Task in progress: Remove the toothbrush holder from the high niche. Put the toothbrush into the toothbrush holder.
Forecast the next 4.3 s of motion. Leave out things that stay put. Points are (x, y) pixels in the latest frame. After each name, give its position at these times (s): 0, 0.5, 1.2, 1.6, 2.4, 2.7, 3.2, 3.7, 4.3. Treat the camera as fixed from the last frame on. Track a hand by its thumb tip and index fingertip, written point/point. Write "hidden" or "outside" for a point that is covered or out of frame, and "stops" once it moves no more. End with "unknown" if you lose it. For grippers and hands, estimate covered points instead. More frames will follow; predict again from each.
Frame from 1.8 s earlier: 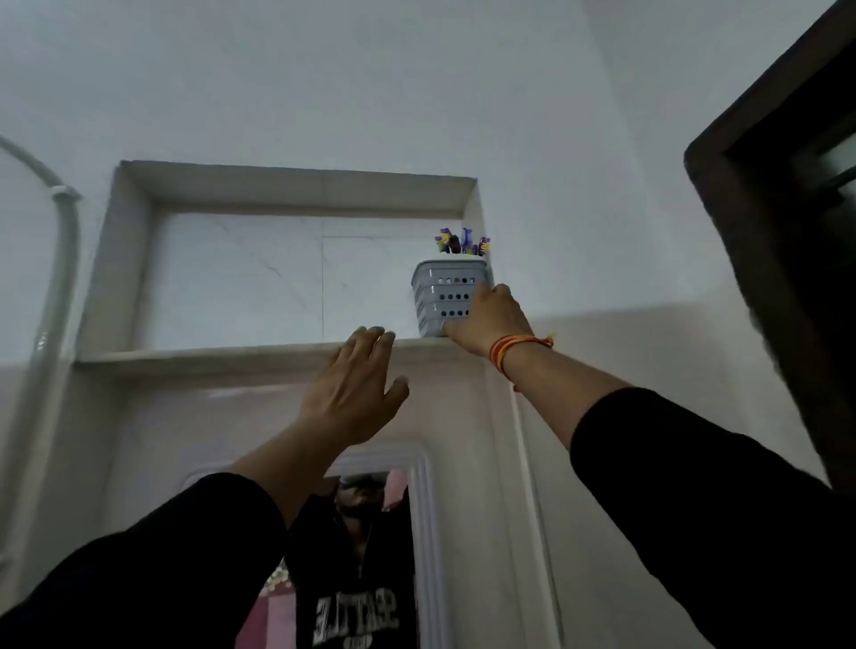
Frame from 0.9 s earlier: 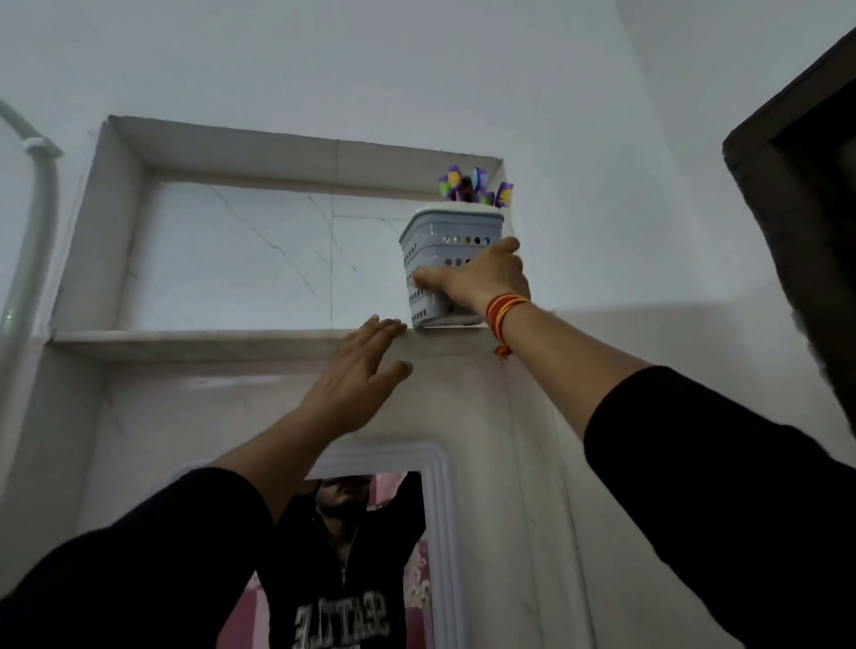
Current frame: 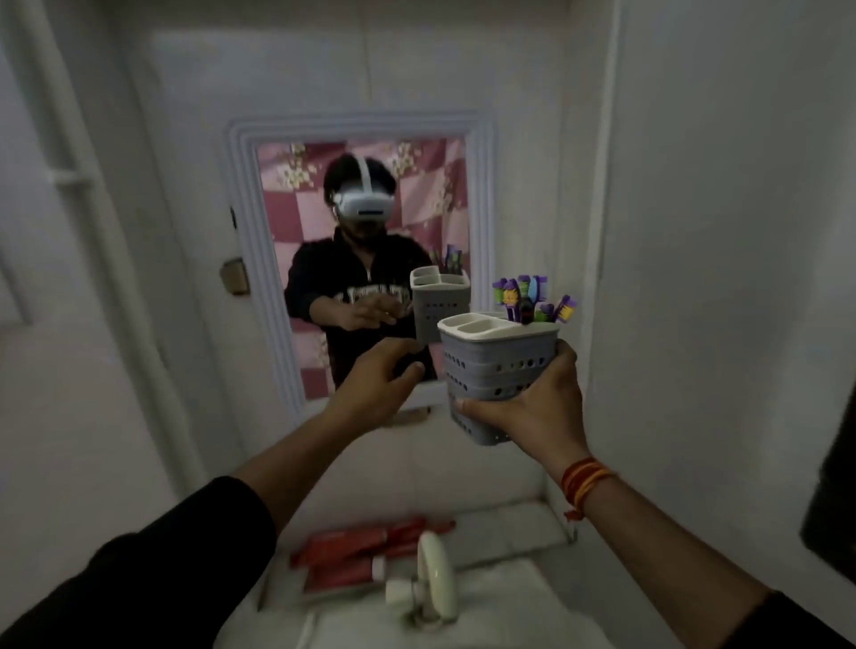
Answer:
grey toothbrush holder with toothbrushes: (498, 371) (503, 544) (503, 581) stops
small red toothpaste tube: (425, 526) (425, 526) (446, 511) (500, 514) hidden hidden hidden hidden hidden
slim red toothpaste tube: (401, 547) (401, 547) hidden hidden (443, 533) (456, 531) (504, 542) (508, 556) (508, 556)
left hand: (420, 363)/(421, 344) (432, 526)/(428, 523) (442, 538)/(444, 529) (493, 532)/(499, 503) (434, 546)/(424, 537) (451, 545)/(442, 533) (501, 531)/(505, 519) (432, 515)/(437, 511) (417, 534)/(416, 536)
right hand: (458, 406)/(535, 337) (465, 596)/(531, 529) (465, 638)/(523, 592) (480, 648)/(521, 592) (482, 645)/(517, 587) outside/(515, 593) (483, 646)/(518, 587) (482, 647)/(516, 591) (480, 648)/(510, 600)

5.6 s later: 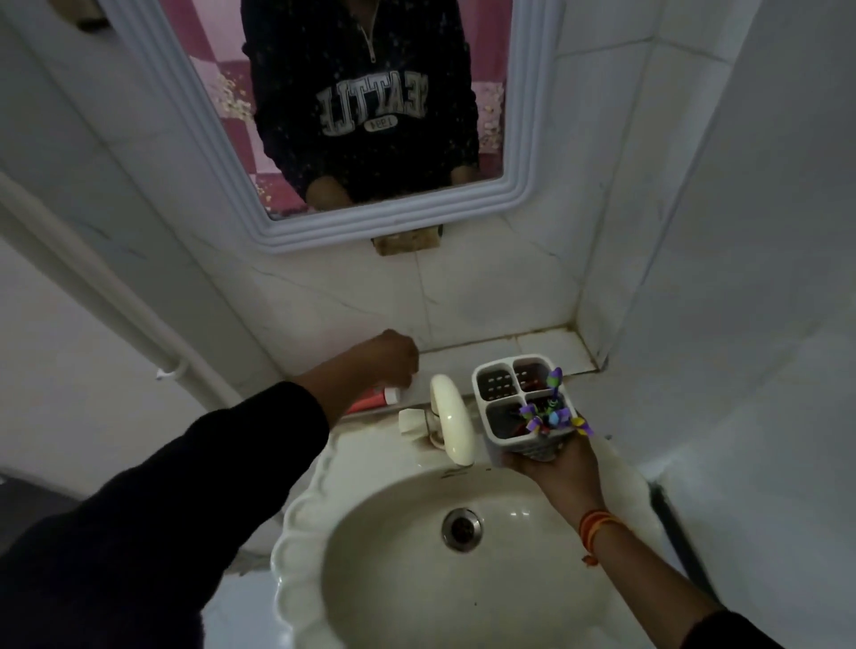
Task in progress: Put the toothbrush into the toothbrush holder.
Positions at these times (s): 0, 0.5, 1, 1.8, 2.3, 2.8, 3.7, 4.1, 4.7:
red toothpaste tube with white cap: (369, 400) (388, 388) (470, 361) (503, 418) stops
flat red toothpaste tube: (338, 377) (338, 377) (338, 377) (338, 377) (399, 374) (483, 363) (484, 381) stops
orange-red toothpaste tube: (313, 381) (313, 381) (313, 381) (313, 381) (313, 381) (321, 379) (335, 374) (392, 354) (490, 358)
left hand: (404, 379)/(413, 369) (397, 394)/(403, 368) (469, 380)/(493, 343) (410, 368)/(402, 355) (399, 382)/(401, 356) (475, 352)/(483, 323) (359, 379)/(358, 365) (401, 362)/(389, 361) (494, 342)/(496, 331)
right hand: (500, 459)/(525, 439) (492, 459)/(521, 415) (497, 464)/(526, 422) (501, 463)/(527, 445) (500, 456)/(529, 431) (525, 437)/(526, 418) (495, 467)/(522, 418) (483, 453)/(517, 425) (500, 461)/(526, 437)

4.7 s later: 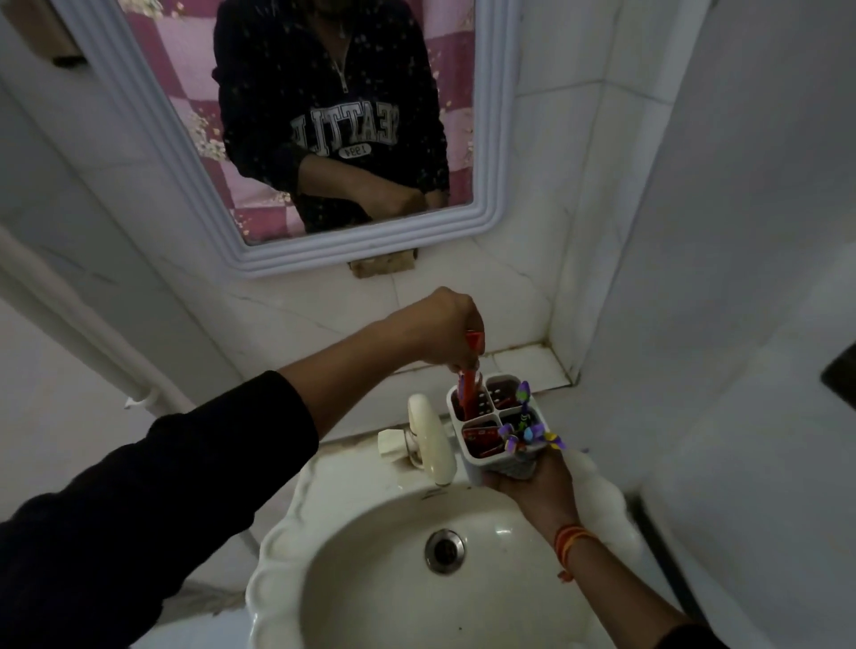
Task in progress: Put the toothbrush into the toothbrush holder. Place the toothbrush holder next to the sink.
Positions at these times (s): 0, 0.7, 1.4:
grey toothbrush holder with toothbrushes: (498, 426) (502, 416) (530, 345)
orange-red toothpaste tube: (468, 377) (481, 392) (481, 392)
left hand: (472, 361)/(474, 351) (499, 345)/(471, 375) (490, 295)/(493, 319)
right hand: (481, 479)/(507, 454) (496, 469)/(517, 430) (532, 378)/(555, 352)

